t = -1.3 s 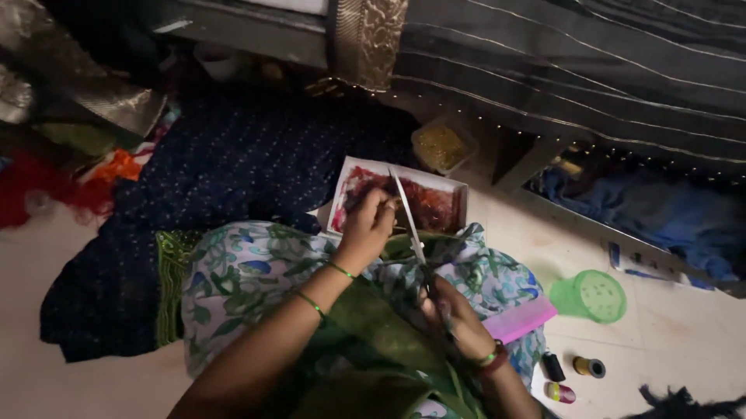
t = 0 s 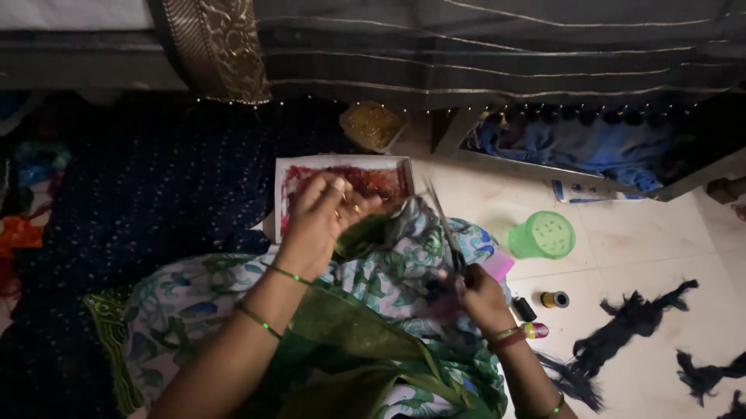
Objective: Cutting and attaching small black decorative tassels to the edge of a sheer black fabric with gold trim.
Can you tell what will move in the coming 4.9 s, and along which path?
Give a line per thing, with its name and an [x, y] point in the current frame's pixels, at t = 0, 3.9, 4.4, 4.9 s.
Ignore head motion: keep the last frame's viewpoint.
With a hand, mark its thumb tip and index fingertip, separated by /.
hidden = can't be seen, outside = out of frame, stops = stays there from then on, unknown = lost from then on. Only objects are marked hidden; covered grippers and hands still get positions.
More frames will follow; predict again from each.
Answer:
black-handled scissors: [452, 250] [391, 279] stops
small black thread bundle: [569, 379] [569, 379] [539, 377] [565, 364]
right hand: [449, 278]/[457, 276] [492, 324]/[493, 325] [523, 363]/[535, 357] [517, 345]/[525, 341]

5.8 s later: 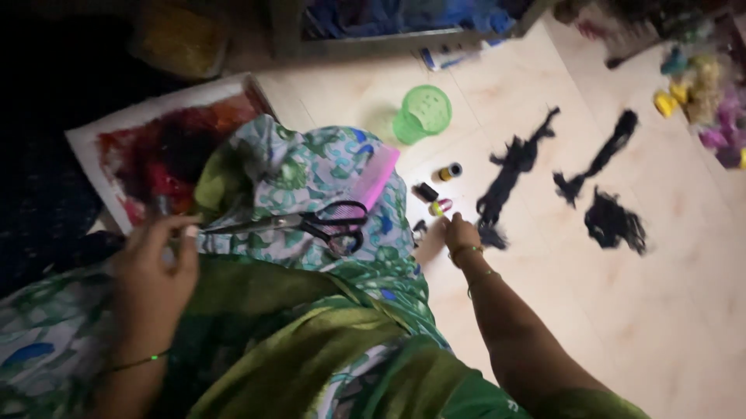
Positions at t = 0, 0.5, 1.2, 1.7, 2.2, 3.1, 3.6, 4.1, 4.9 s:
pink comb: [371, 182] [371, 182] [371, 182] [371, 182] [366, 187] [442, 169] [430, 152] [419, 175] [435, 167]
small black thread bundle: [488, 236] [456, 208] [407, 136] [302, 170] [426, 82] [351, 183] [355, 179] [340, 187] [334, 193]
left hand: [191, 228]/[187, 221] [342, 234]/[344, 194] [285, 211]/[279, 173] [419, 50]/[424, 24] outside [318, 228]/[324, 229] [318, 219]/[322, 222] [294, 233]/[299, 235] [265, 238]/[271, 240]
right hand: [446, 224]/[455, 223] [461, 213]/[454, 199] outside [455, 61]/[452, 29] [382, 176]/[381, 170] [420, 163]/[409, 140] [420, 158]/[417, 139] [410, 173]/[406, 156] [428, 159]/[427, 144]

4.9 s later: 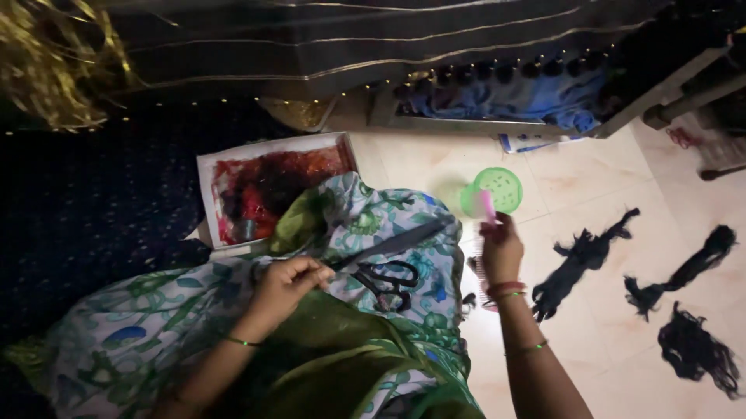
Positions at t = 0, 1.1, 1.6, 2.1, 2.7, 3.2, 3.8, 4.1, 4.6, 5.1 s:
pink comb: [490, 239] [404, 265] stops
small black thread bundle: [388, 246] [421, 178] [462, 180] [415, 190] [422, 163] [416, 167] [420, 164] stops
left hand: [322, 273]/[325, 276] [350, 224]/[348, 224] [384, 132]/[389, 123] [403, 158]/[408, 146] [404, 163]/[405, 158] [404, 162]/[404, 160] [405, 164]/[407, 157] [407, 165]/[410, 160] stops
right hand: [484, 229]/[485, 216] [596, 79]/[577, 86] [491, 134]/[487, 131] [443, 166]/[421, 144] [444, 157]/[427, 139] [441, 151]/[422, 134] [440, 151]/[427, 135] [441, 153]/[428, 137] stops

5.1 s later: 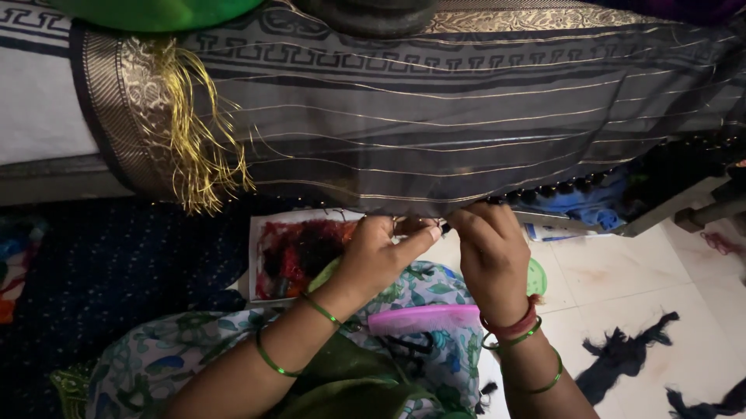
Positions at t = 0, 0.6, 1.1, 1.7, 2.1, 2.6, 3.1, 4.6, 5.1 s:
small black thread bundle: [446, 228] [445, 224] [448, 225] [421, 248] [429, 255] [462, 217] [420, 259] [541, 208] [416, 282]
left hand: [434, 233]/[436, 228] [437, 234]/[436, 231] [437, 235]/[439, 229] [441, 221]/[451, 215] [449, 217]/[470, 216] [451, 202]/[461, 219] [447, 205]/[458, 217] [427, 216]/[433, 217] [431, 223]/[438, 220]
right hand: [462, 224]/[452, 214] [461, 224]/[454, 214] [458, 226]/[458, 217] [472, 219]/[472, 212] [487, 214]/[491, 203] [478, 209]/[489, 208] [497, 191]/[513, 189] outside [441, 334]/[418, 333]

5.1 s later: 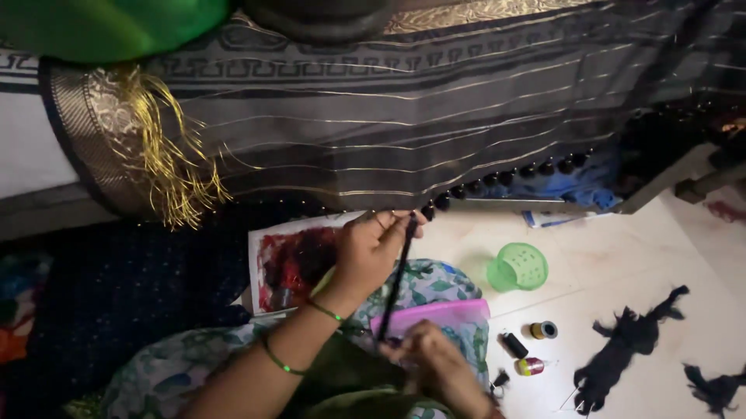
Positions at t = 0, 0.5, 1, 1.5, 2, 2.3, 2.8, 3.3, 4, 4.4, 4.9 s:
pink comb: [431, 317] [431, 317] [431, 317] [432, 309] [444, 310] [450, 317] [447, 318] [465, 270] [487, 222] [485, 228] [485, 258]
small black thread bundle: [397, 279] [389, 226] [386, 240] [390, 210] [356, 223] [356, 223] [356, 223] [356, 223] [378, 259] [372, 259] [390, 254]
left hand: [409, 222]/[417, 219] [390, 224]/[400, 222] [406, 205]/[418, 212] [428, 201]/[431, 197] [291, 252]/[287, 254] [281, 279]/[264, 276] [289, 298]/[287, 295] [376, 215]/[374, 188] [412, 208]/[418, 202] [415, 208]/[410, 220] [415, 212]/[412, 220]
right hand: [435, 332]/[413, 334] [429, 209]/[414, 211] [416, 228]/[412, 228] [433, 319]/[424, 295] [438, 322]/[438, 301] [441, 328]/[438, 310] [442, 326]/[435, 307] [472, 281]/[457, 255] [468, 237]/[440, 219] [457, 254]/[432, 238] [457, 262]/[433, 260]

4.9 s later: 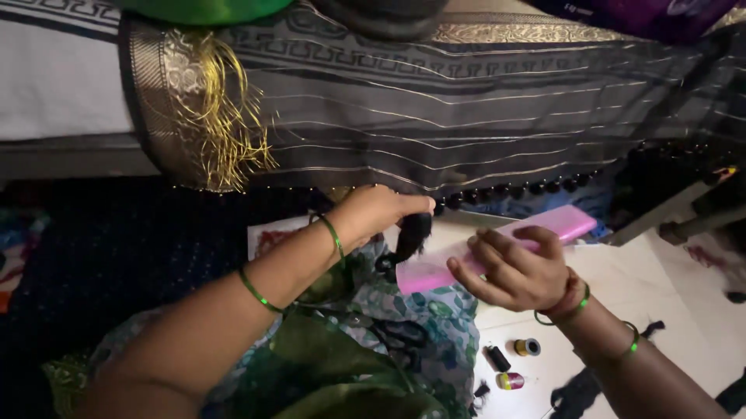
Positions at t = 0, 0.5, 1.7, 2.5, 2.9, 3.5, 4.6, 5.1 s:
pink comb: [497, 249] [491, 217] [390, 313] [390, 313] [390, 313] [390, 313] [390, 313] [393, 304]
small black thread bundle: [413, 234] [403, 236] [425, 233] [421, 236] [445, 256] [451, 252] [420, 233] [413, 233]
left hand: [430, 203]/[424, 212] [425, 199]/[414, 211] [433, 209]/[440, 222] [429, 200]/[434, 201] [432, 203]/[441, 209] [430, 216]/[439, 210] [411, 212]/[417, 207] [441, 203]/[442, 200]
right hand: [468, 252]/[447, 247] [466, 235]/[448, 218] [433, 232]/[418, 234] [441, 239]/[415, 246] [469, 242]/[442, 264] [467, 222]/[434, 238] [437, 215]/[424, 224] [416, 295]/[407, 289]

